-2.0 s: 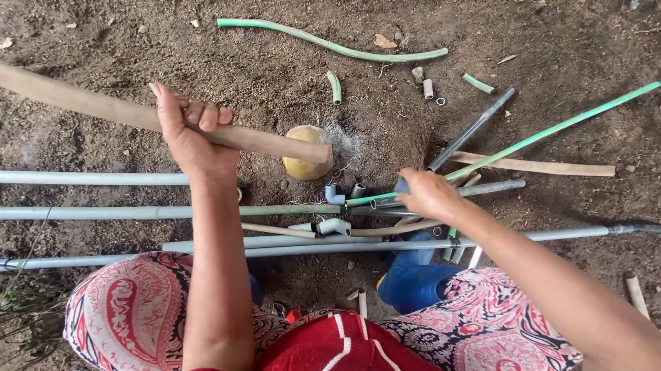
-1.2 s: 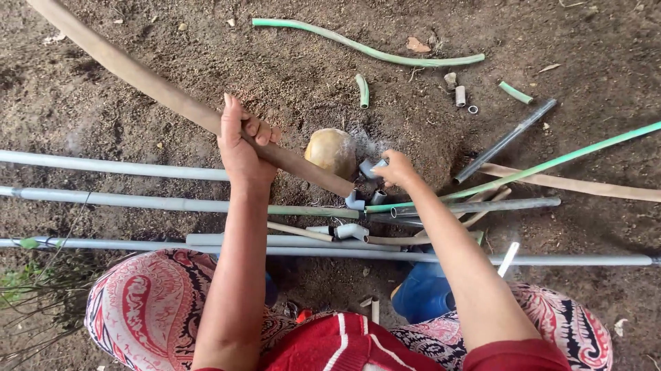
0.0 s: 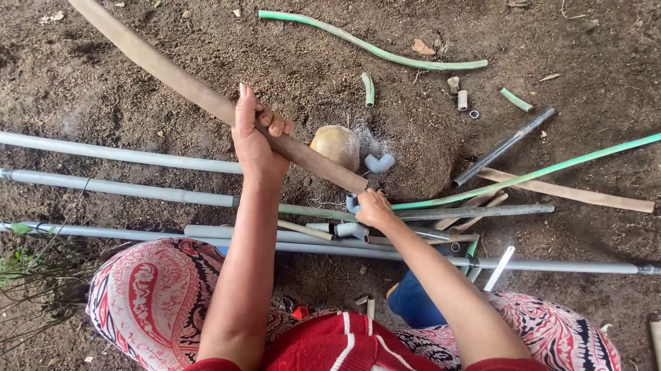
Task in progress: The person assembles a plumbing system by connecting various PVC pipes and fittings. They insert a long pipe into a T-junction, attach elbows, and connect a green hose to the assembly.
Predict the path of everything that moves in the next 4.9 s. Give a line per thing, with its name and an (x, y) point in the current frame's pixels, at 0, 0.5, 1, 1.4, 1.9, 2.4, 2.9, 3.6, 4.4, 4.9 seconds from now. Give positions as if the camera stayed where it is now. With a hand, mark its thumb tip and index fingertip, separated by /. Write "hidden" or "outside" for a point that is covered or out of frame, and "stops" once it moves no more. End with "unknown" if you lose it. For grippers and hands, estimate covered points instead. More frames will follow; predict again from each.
long tan hose: (155, 62) (147, 64) (169, 76) (173, 80) (168, 75) (152, 73) (142, 65) (140, 54) (111, 77) (129, 8)
blue-grey PVC elbow: (352, 204) (344, 193) (400, 166) (410, 192) (406, 192) (408, 180) (405, 200) (409, 190) (408, 178) (396, 184)
left hand: (244, 90)/(258, 108) (237, 91)/(252, 108) (237, 94)/(252, 109) (238, 94)/(252, 108) (238, 94)/(253, 108) (233, 92)/(250, 107) (231, 96)/(252, 112) (302, 109)/(302, 117) (372, 137)/(359, 127) (337, 118)/(343, 116)
right hand: (360, 215)/(360, 204) (339, 195)/(341, 188) (408, 192)/(411, 172) (405, 207)/(399, 173) (400, 203)/(396, 172) (403, 192)/(410, 164) (384, 183)/(382, 185) (381, 182)/(381, 178) (382, 192)/(390, 170) (379, 202)/(382, 166)

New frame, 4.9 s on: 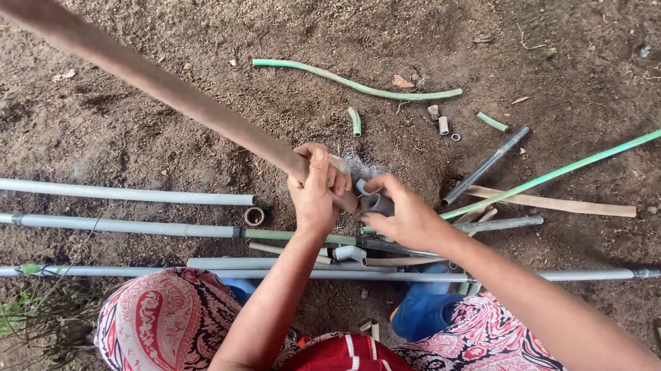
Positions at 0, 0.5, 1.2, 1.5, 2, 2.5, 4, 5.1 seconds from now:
long tan hose: (139, 72) (136, 120) (136, 125) (141, 108) (139, 124) (136, 125) (175, 128) (170, 134)
blue-grey PVC elbow: (376, 204) (389, 203) (395, 195) (399, 189) (397, 191) (388, 196) (354, 216) (350, 220)
left hand: (319, 149)/(325, 148) (311, 152)/(316, 154) (318, 154)/(322, 156) (320, 153)/(323, 155) (315, 152)/(320, 156) (308, 149)/(316, 154) (325, 148)/(313, 147) (315, 144)/(309, 144)
right hand: (364, 222)/(364, 189) (362, 217)/(362, 186) (365, 215)/(365, 186) (379, 206)/(378, 173) (373, 212)/(385, 195) (367, 214)/(367, 186) (351, 225)/(358, 209) (347, 255)/(344, 250)

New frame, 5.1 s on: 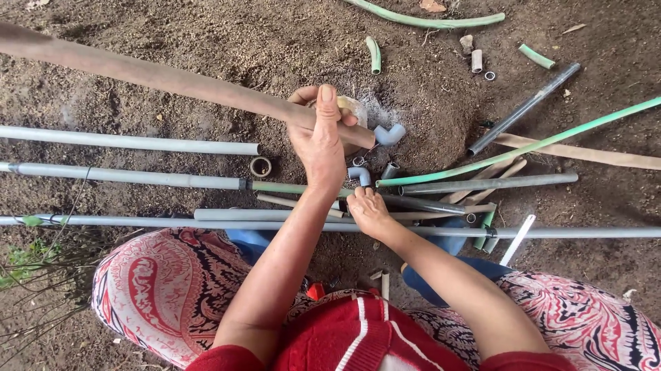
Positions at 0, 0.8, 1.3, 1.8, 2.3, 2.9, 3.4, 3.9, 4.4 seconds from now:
long tan hose: (134, 71) (91, 42) (95, 35) (89, 58) (88, 60) (86, 80) (92, 109) (90, 92) (95, 96)
large grey angled PVC fitting with black end: hidden (424, 160) (415, 159) (406, 154) (413, 158) (415, 154) (419, 156) (412, 157) (407, 158)
left hand: (324, 85)/(317, 84) (329, 84)/(323, 89) (334, 85)/(330, 90) (335, 87)/(326, 93) (354, 98)/(332, 98) (355, 102)/(329, 97) (363, 108)/(334, 101) (358, 104)/(335, 102) (334, 112)/(334, 118)
right hand: (360, 209)/(356, 204) (426, 177)/(446, 146) (417, 179)/(425, 153) (408, 172)/(415, 148) (410, 178)/(406, 138) (412, 179)/(407, 136) (409, 173)/(411, 133) (403, 173)/(408, 135) (397, 168)/(403, 136)

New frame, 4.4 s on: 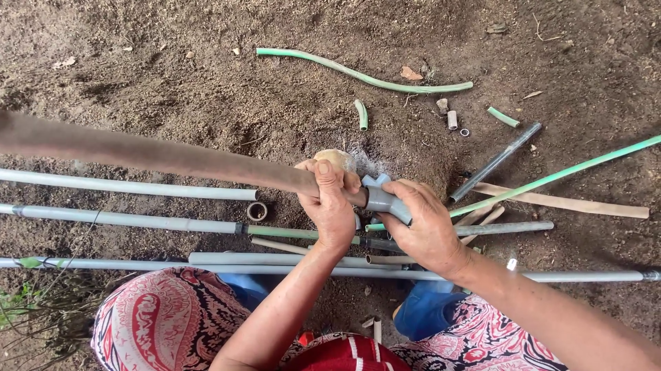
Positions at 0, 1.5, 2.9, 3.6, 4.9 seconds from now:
long tan hose: (129, 150) (150, 89) (218, 188) (235, 189) (209, 193)
large grey angled PVC fitting with black end: (388, 203) (394, 199) (390, 184) (385, 171) (361, 189)
left hand: (325, 164)/(325, 169) (331, 152)/(316, 152) (316, 153)/(336, 164) (332, 154)/(348, 174) outside/(569, 275)
right hand: (380, 212)/(384, 185) (383, 216)/(384, 179) (388, 195)/(385, 161) (366, 187)/(370, 177) (349, 182)/(354, 181)

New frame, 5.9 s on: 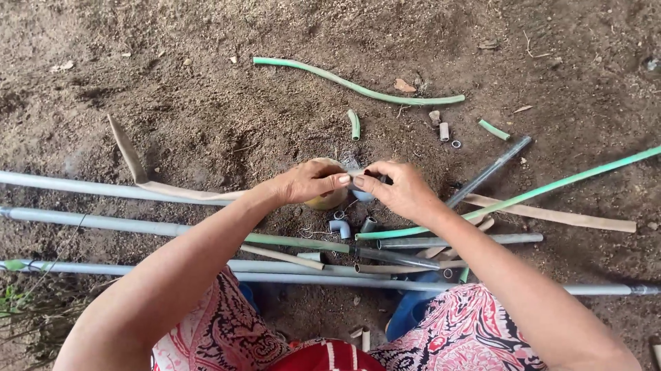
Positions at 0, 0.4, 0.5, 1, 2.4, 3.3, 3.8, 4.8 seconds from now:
long tan hose: (201, 195) (204, 194) (196, 204) (133, 206) (128, 206) (131, 181) (131, 205) (123, 204)
large grey angled PVC fitting with black end: (362, 192) (366, 191) (365, 190) (363, 189) (390, 172) (385, 183) (391, 180) (384, 193)
left hand: (350, 175)/(348, 176) (353, 175)/(348, 180) (355, 178)/(349, 183) (353, 174)/(337, 185) (351, 177)/(334, 187) (355, 180)/(338, 185) (358, 188)/(342, 179) (343, 203)/(334, 188)
right hand: (355, 180)/(360, 179) (359, 172)/(364, 177) (359, 173)/(361, 175) (362, 182)/(364, 175) (390, 186)/(391, 160) (380, 193)/(384, 172) (380, 188)/(386, 173) (377, 186)/(376, 180)

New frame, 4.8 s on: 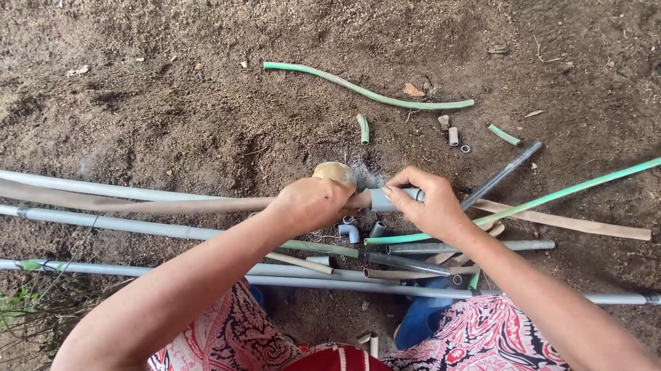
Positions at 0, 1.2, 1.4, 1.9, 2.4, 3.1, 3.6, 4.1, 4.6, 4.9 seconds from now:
long tan hose: (139, 207) (141, 196) (140, 184) (149, 180) (148, 171) (143, 190) (145, 171) (148, 152) (151, 158) (165, 164)
large grey angled PVC fitting with black end: (395, 198) (392, 195) (391, 195) (384, 188) (385, 195) (382, 201) (374, 184) (370, 208) (387, 195) (385, 202)
left hand: (353, 208)/(344, 192) (347, 207)/(342, 192) (343, 202)/(342, 190) (336, 196)/(331, 184) (335, 196)/(331, 188) (340, 224)/(328, 207) (327, 192)/(318, 186) (336, 203)/(332, 201) (320, 180)/(307, 179) (312, 187)/(302, 180)
right hand: (388, 191)/(387, 185) (384, 191)/(392, 186) (382, 188)/(391, 186) (384, 185)/(387, 175) (379, 186)/(386, 192) (373, 206)/(382, 197) (368, 206)/(374, 178) (367, 217)/(369, 194) (383, 218)/(383, 198) (381, 222)/(383, 196)

